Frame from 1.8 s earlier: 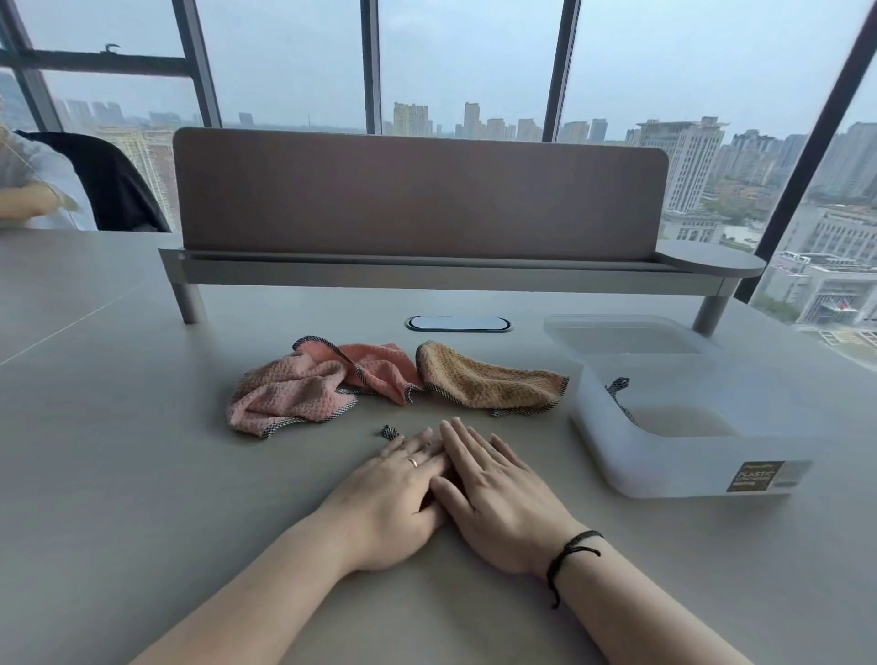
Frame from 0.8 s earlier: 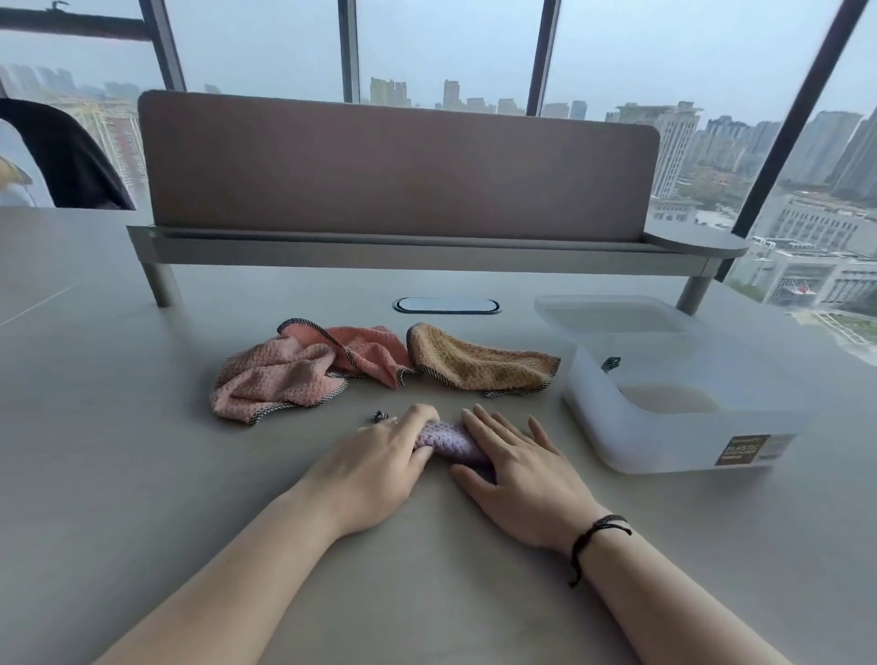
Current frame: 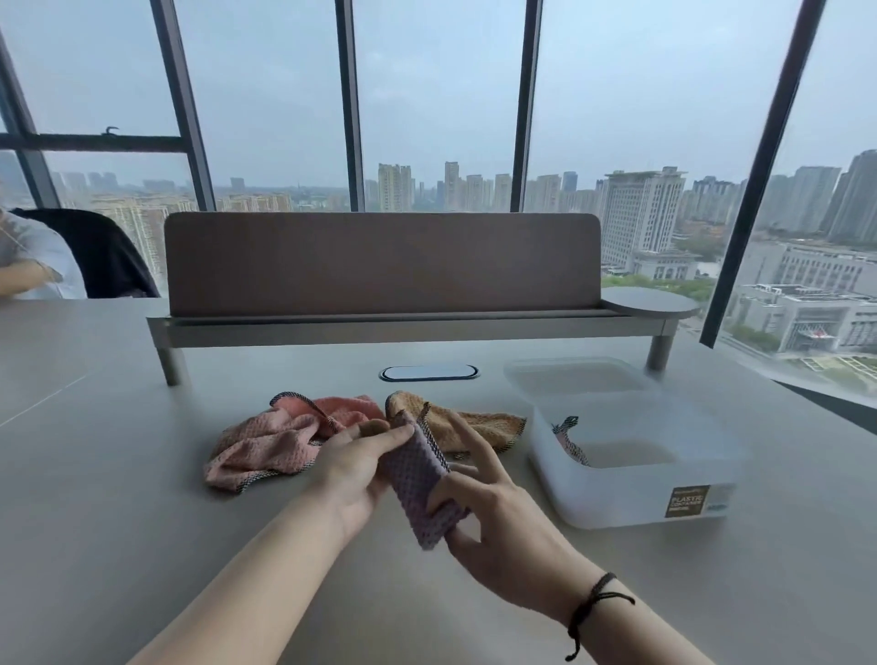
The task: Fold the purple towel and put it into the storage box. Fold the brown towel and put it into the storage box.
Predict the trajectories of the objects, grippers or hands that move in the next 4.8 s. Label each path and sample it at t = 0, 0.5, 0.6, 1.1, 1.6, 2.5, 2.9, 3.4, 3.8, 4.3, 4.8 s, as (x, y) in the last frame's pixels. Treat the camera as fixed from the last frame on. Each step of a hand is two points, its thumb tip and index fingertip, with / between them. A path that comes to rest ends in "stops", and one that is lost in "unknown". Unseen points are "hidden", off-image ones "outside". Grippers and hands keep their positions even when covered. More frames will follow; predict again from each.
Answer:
purple towel: (422, 480) (585, 393) (619, 411) (608, 455) (608, 465) (591, 452) stops
brown towel: (469, 426) (469, 426) (469, 426) (469, 426) (469, 426) (469, 426) (380, 421) (376, 460) (324, 432) (360, 537) (388, 539)
left hand: (411, 433)/(395, 428) (579, 352)/(559, 330) (606, 374)/(595, 351) (607, 424)/(615, 420) (603, 445)/(596, 446) (362, 444)/(364, 444) (371, 458)/(354, 413) (328, 400)/(331, 400) (223, 335)/(233, 342) (269, 408)/(280, 417) (299, 455)/(301, 457)
right hand: (454, 528)/(435, 516) (592, 413)/(588, 402) (629, 435)/(617, 417) (651, 457)/(618, 465) (648, 467)/(642, 470) (396, 461)/(414, 442) (369, 436)/(389, 444) (388, 419)/(375, 422) (442, 392)/(435, 402) (439, 399)/(431, 408) (444, 439)/(443, 446)

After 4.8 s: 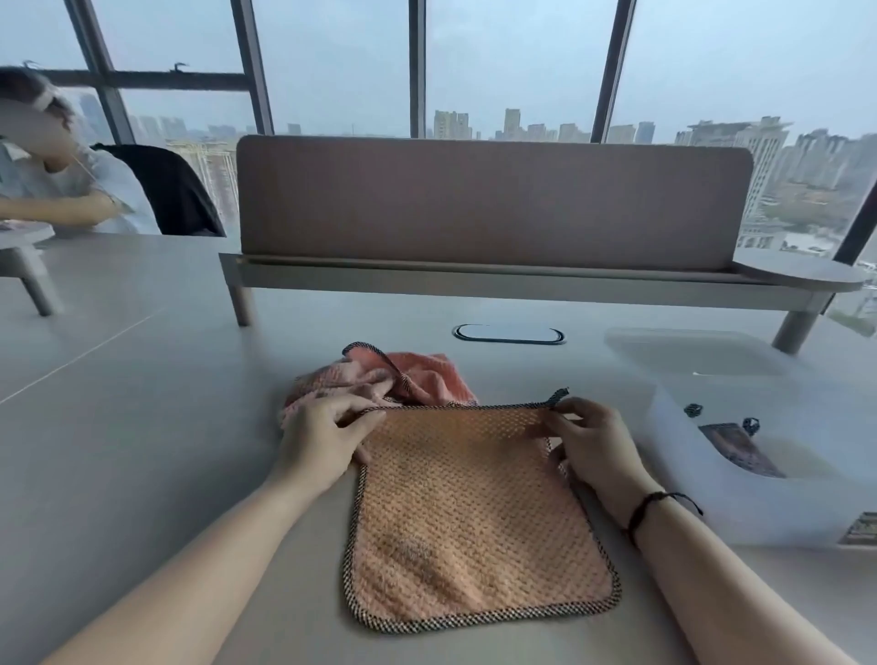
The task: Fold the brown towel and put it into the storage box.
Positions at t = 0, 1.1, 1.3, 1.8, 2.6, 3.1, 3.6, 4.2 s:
brown towel: (473, 514) (478, 538) (480, 535) (478, 540) (471, 522) (469, 548) (503, 554) (508, 562)
left hand: (381, 413)/(384, 415) (395, 603)/(386, 569) (399, 614)/(392, 576) (396, 577)/(393, 558) (470, 535)/(458, 455) (465, 509)/(430, 511) (488, 550)/(493, 479) (433, 594)/(471, 599)
right hand: (543, 412)/(541, 420) (589, 541)/(586, 533) (600, 539)/(593, 535) (591, 565)/(600, 562) (471, 513)/(499, 451) (473, 545)/(514, 534) (493, 519)/(489, 458) (578, 536)/(531, 539)

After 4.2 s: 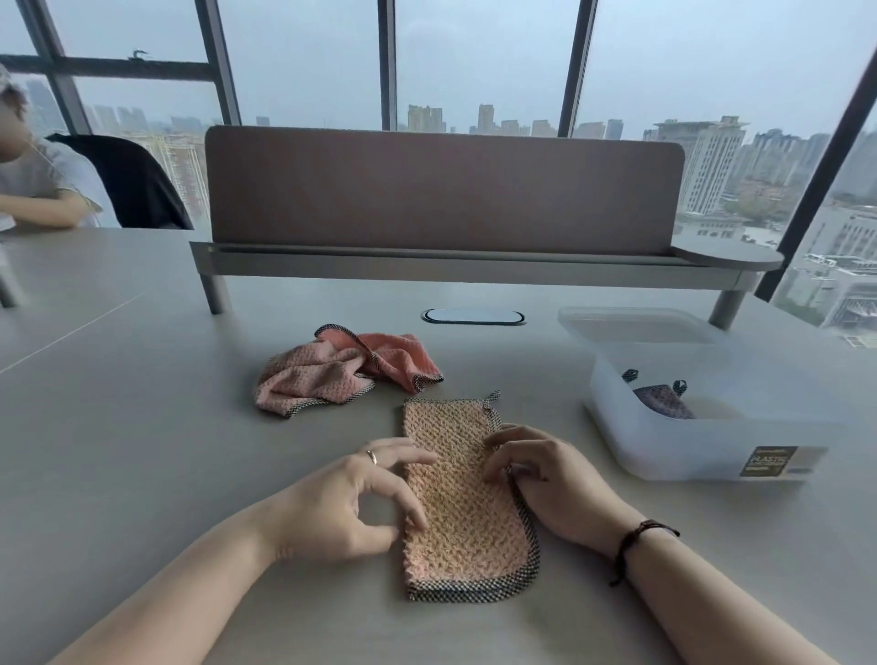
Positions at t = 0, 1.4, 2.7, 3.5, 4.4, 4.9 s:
brown towel: (463, 500) (458, 444) (439, 444) (438, 446) (455, 426) (453, 424)
left hand: (398, 531)/(429, 530) (434, 397)/(410, 425) (434, 452)/(436, 432) (435, 456)/(446, 416) (425, 423)/(420, 419) (430, 402)/(410, 412)
right hand: (526, 480)/(483, 482) (469, 400)/(485, 417) (434, 462)/(426, 419) (433, 471)/(433, 410) (480, 420)/(512, 438) (474, 403)/(502, 425)

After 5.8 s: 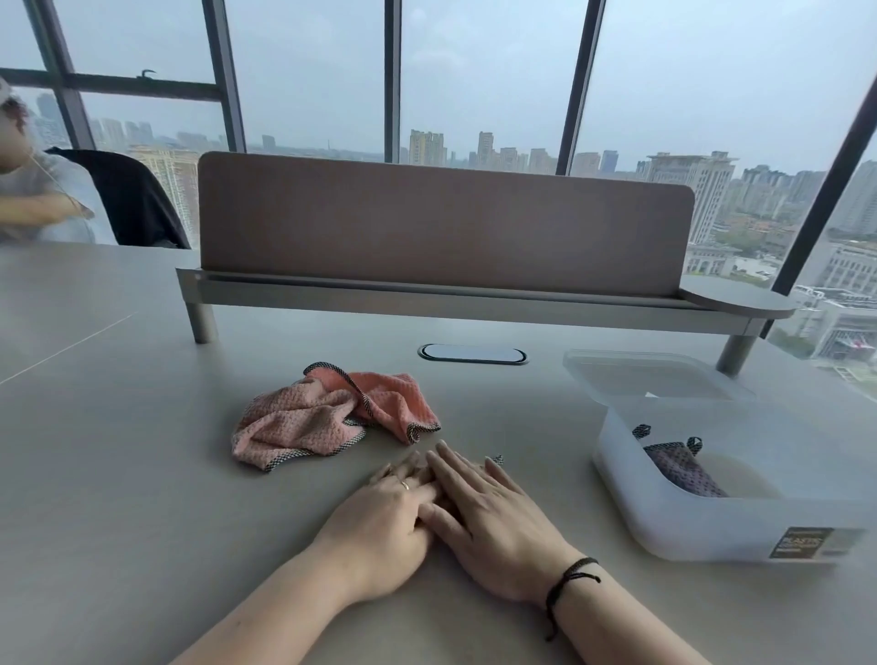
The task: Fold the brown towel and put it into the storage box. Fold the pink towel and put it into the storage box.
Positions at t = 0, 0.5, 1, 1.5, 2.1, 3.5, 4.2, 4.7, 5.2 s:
brown towel: (458, 489) (454, 489) (459, 485) (519, 439) (761, 425) hidden (713, 471) stops
coral pink towel: (392, 402) (392, 402) (392, 402) (392, 402) (392, 402) (392, 402) (391, 412) (398, 452) (396, 459)
left hand: (432, 510)/(459, 461) (446, 508)/(453, 450) (435, 507)/(443, 481) (549, 473)/(541, 455) (718, 421)/(708, 404) (615, 408)/(617, 420) (352, 465)/(361, 430) (372, 474)/(362, 468) (406, 484)/(369, 489)
right hand: (422, 507)/(424, 447) (460, 506)/(467, 450) (483, 496)/(490, 480) (535, 387)/(516, 387) (796, 402)/(801, 371) (629, 395)/(627, 401) (383, 452)/(398, 449) (395, 512)/(434, 506) (406, 503)/(413, 480)

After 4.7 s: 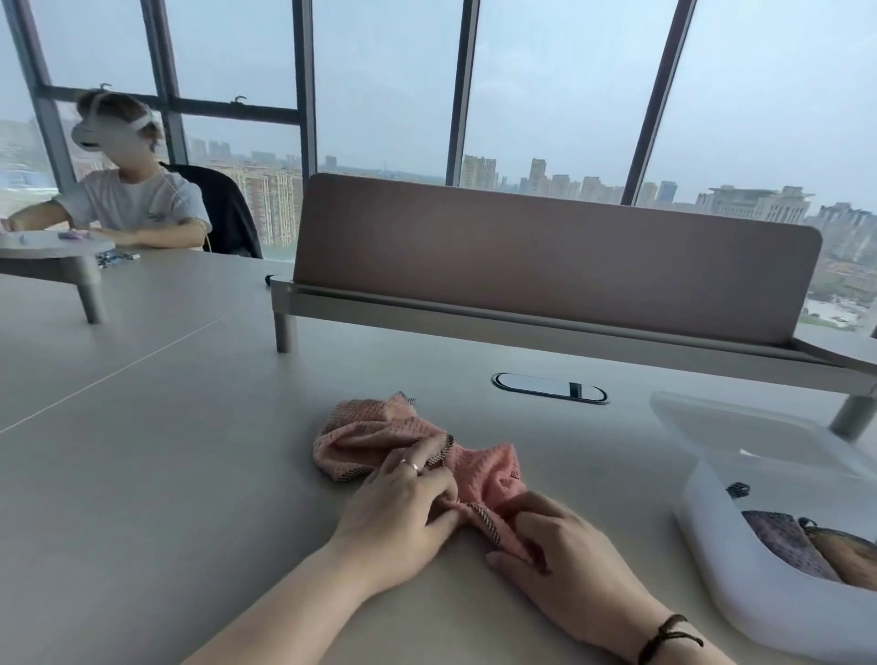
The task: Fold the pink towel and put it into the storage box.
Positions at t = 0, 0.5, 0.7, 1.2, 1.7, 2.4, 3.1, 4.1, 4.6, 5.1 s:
coral pink towel: (482, 487) (486, 496) (509, 508) (541, 451) (499, 593) (500, 576) (508, 619) (550, 598) (495, 602) (504, 593)
left hand: (462, 510)/(451, 502) (511, 530)/(472, 531) (496, 526)/(485, 481) (450, 335)/(452, 332) (425, 472)/(414, 499) (415, 471)/(419, 463) outside/(426, 639) (476, 607)/(483, 542) (500, 618)/(481, 524) (501, 616)/(482, 577)
right hand: (491, 557)/(528, 555) (506, 550)/(514, 525) (581, 511)/(566, 478) (707, 406)/(674, 390) (588, 501)/(597, 530) (607, 504)/(608, 505) outside/(650, 663) (475, 581)/(448, 528) (521, 596)/(556, 528) (544, 585)/(579, 515)

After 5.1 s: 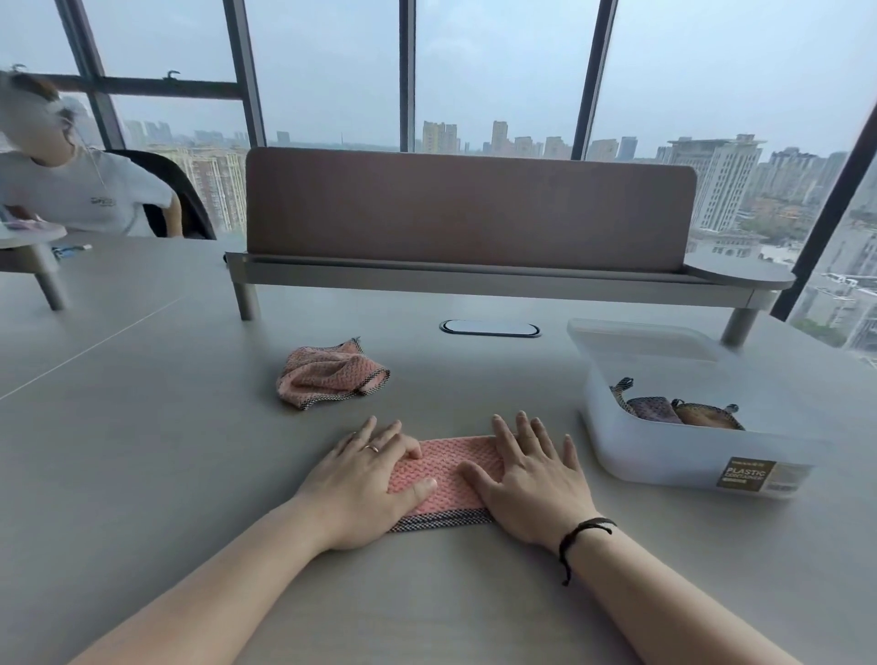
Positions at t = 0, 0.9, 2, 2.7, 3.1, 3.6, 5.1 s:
coral pink towel: (445, 480) (462, 477) (459, 450) (465, 447) (463, 432) stops
left hand: (431, 480)/(420, 461) (436, 475)/(436, 458) (438, 462)/(440, 472) (444, 466)/(449, 479) (436, 389)/(434, 409) (433, 390)/(417, 405) (441, 436)/(446, 396)
right hand: (464, 456)/(497, 411) (466, 457)/(460, 418) (453, 541)/(470, 498) (487, 476)/(507, 485) (475, 394)/(482, 409) (466, 396)/(485, 409) (466, 458)/(456, 432)

